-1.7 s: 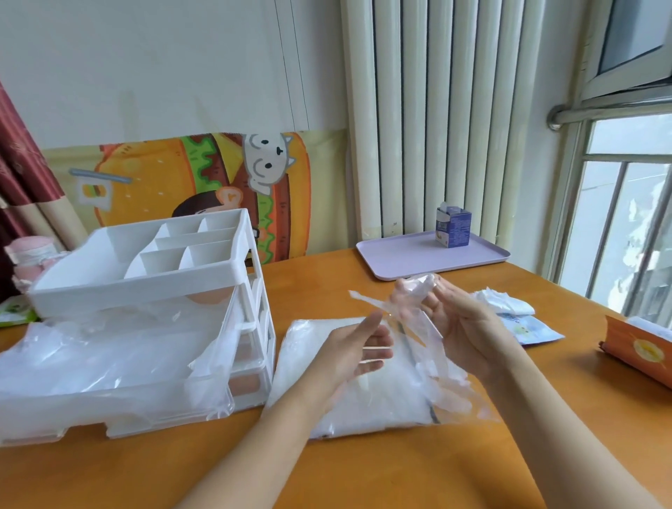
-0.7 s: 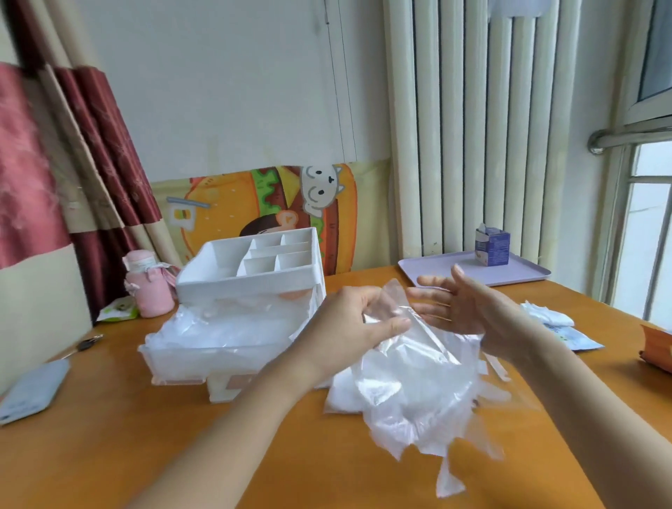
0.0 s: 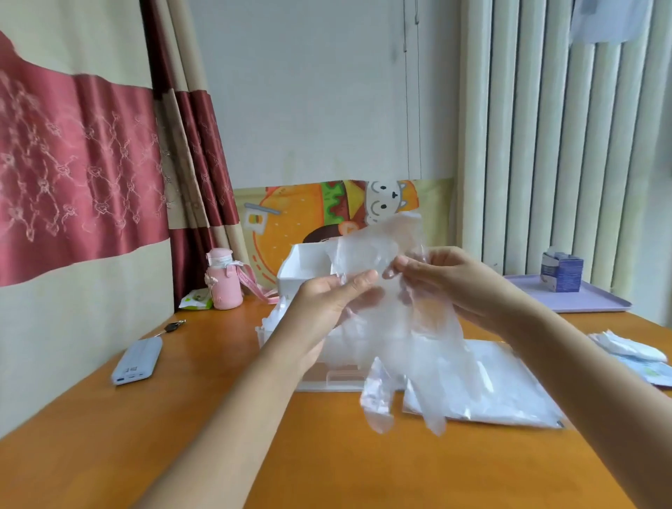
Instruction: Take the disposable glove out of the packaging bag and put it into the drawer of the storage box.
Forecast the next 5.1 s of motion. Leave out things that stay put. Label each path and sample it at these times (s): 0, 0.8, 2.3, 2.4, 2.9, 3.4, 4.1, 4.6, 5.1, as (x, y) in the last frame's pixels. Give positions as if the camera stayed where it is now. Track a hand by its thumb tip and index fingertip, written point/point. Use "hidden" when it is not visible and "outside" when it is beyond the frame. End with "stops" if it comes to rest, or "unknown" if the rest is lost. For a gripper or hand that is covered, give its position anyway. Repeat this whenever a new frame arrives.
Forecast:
clear disposable plastic glove: (397, 320) (313, 354) (337, 334) (337, 333) (340, 337) (339, 334) (329, 331) (343, 323) (343, 323)
left hand: (379, 276)/(380, 279) (341, 298)/(336, 299) (348, 337)/(346, 316) (352, 335)/(350, 317) (338, 317)/(321, 332) (335, 339)/(325, 320) (298, 341)/(309, 326) (362, 278)/(357, 276) (504, 378)/(494, 380)
right hand: (396, 263)/(386, 280) (342, 277)/(326, 267) (357, 307)/(342, 313) (348, 321)/(349, 323) (341, 356)/(333, 320) (343, 353)/(329, 314) (333, 346)/(342, 305) (376, 276)/(380, 287) (519, 337)/(523, 347)

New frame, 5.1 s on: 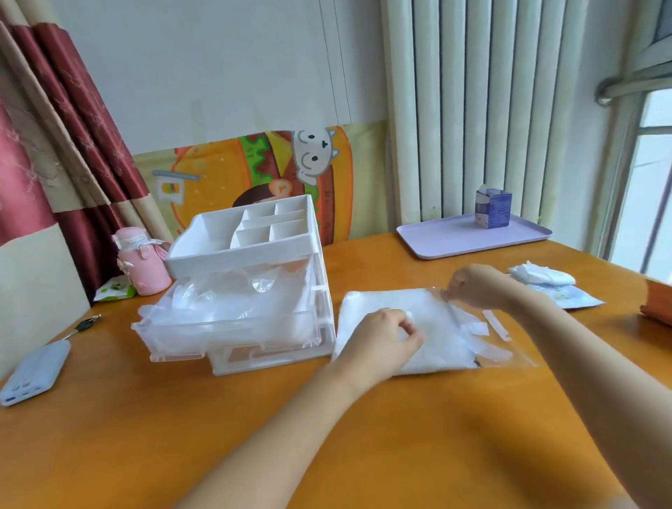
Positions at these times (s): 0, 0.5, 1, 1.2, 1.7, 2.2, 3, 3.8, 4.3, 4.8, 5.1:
clear disposable plastic glove: hidden (479, 339) (480, 295) (476, 273) (456, 282) (408, 351) (265, 297) (190, 320) (225, 300) stops
left hand: (423, 331)/(416, 333) (414, 333)/(388, 310) (411, 332)/(386, 311) (438, 305)/(427, 310) (420, 268)/(424, 266) (411, 287)/(389, 303) (253, 244)/(256, 249) (223, 268)/(215, 271) (207, 276)/(174, 278) (221, 301)/(191, 280) (204, 293)/(179, 283)
right hand: (443, 284)/(448, 293) (475, 330)/(474, 325) (481, 264)/(480, 271) (479, 244)/(456, 246) (474, 245)/(461, 250) (441, 245)/(405, 246) (284, 214)/(285, 218) (230, 260)/(226, 252) (274, 258)/(289, 261) (262, 274)/(243, 280) (243, 325)/(243, 289)

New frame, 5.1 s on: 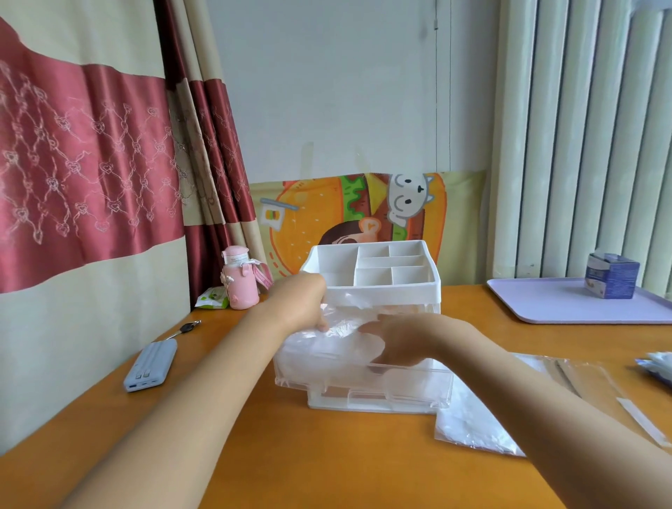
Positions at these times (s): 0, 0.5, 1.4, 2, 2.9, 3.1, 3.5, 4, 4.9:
clear disposable plastic glove: (344, 341) (347, 356) (356, 344) (362, 348) (365, 342) hidden hidden hidden hidden
left hand: (322, 324)/(308, 312) (366, 337)/(367, 339) (323, 355)/(339, 317) (334, 362)/(342, 328) (578, 362)/(560, 369) (543, 396)/(522, 377) (534, 413)/(501, 380) (526, 406)/(497, 379) (520, 403)/(492, 379)
right hand: (362, 366)/(357, 327) (364, 355)/(365, 330) (392, 385)/(373, 335) (402, 378)/(377, 333) (568, 352)/(587, 364) (620, 398)/(611, 405) (604, 423)/(597, 418) (593, 424)/(591, 401) (595, 436)/(581, 410)

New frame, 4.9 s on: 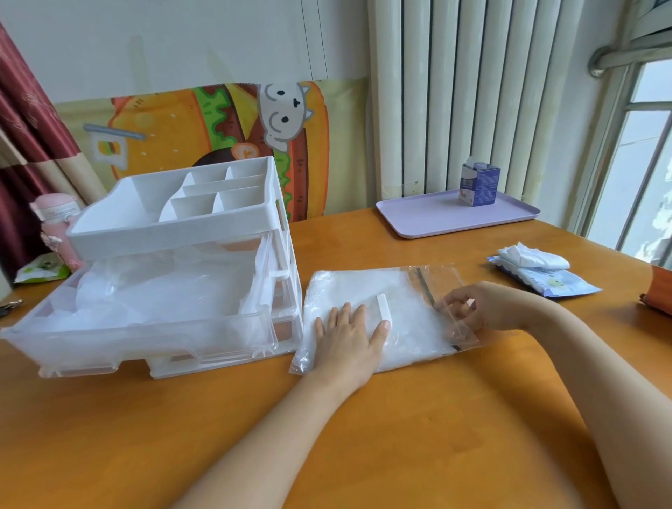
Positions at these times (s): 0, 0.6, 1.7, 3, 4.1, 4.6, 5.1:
clear disposable plastic glove: (441, 317) (449, 294) (448, 251) (104, 287) (169, 320) (152, 306) (174, 311)
left hand: (383, 321)/(362, 302) (390, 318)/(360, 299) (438, 266)/(444, 265) (122, 257)/(65, 249) (142, 238)/(168, 248) (150, 289)/(141, 282) (162, 250)/(143, 265)
right hand: (446, 336)/(437, 315) (467, 277)/(468, 281) (526, 192)/(521, 189) (214, 249)/(231, 237) (161, 317)/(178, 277) (179, 324)/(188, 273) (178, 326)/(208, 279)

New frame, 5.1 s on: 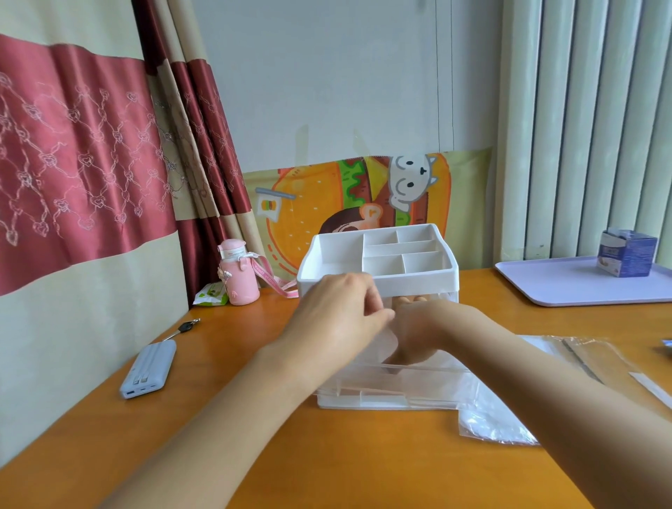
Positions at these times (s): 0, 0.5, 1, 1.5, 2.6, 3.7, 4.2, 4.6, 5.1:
clear disposable plastic glove: (376, 352) (374, 346) (411, 348) (411, 348) hidden hidden hidden hidden hidden
clear disposable plastic glove: hidden hidden hidden hidden (627, 398) outside outside (536, 380) (380, 318)
left hand: (395, 303)/(380, 313) (364, 362)/(366, 326) (459, 260)/(432, 283) (601, 399)/(581, 387) (559, 401)/(525, 371) (623, 333)/outside outside (502, 346)/(492, 352) (332, 284)/(321, 294)
right hand: (374, 365)/(384, 326) (372, 365)/(371, 327) (498, 265)/(525, 293) (645, 384)/(629, 379) (635, 399)/(631, 400) outside outside (510, 246)/(529, 264) (439, 271)/(451, 288)

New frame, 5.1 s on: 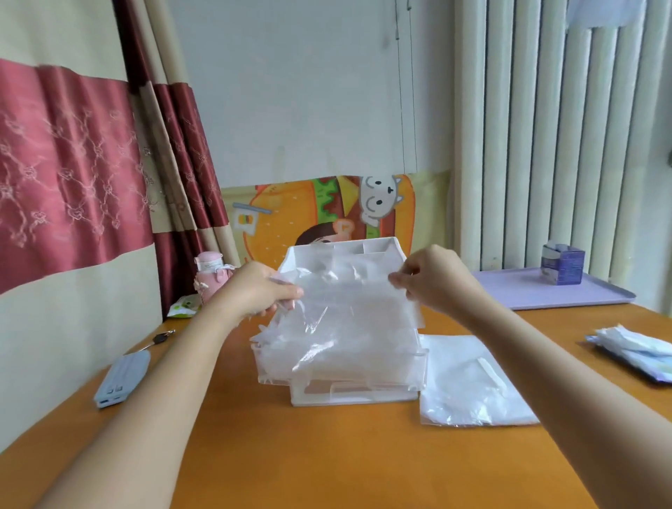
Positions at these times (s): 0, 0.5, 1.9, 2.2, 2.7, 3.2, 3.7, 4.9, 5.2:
clear disposable plastic glove: (344, 315) (335, 334) (348, 337) (368, 335) (368, 335) hidden hidden hidden hidden
clear disposable plastic glove: hidden hidden hidden hidden hidden hidden (556, 362) (582, 322) (571, 362)
left hand: (303, 288)/(294, 297) (311, 327)/(300, 328) (336, 346)/(333, 318) (380, 262)/(360, 300) (533, 378)/(523, 379) (516, 391)/(480, 358) (511, 386)/(479, 358) (578, 311)/(554, 337) (565, 353)/(572, 366)
right hand: (394, 275)/(404, 290) (356, 319)/(347, 315) (364, 319)/(357, 315) (436, 268)/(471, 301) (571, 364)/(585, 365) (572, 400)/(552, 383) (574, 350)/(581, 357) (636, 323)/(609, 316) (591, 304)/(541, 283)

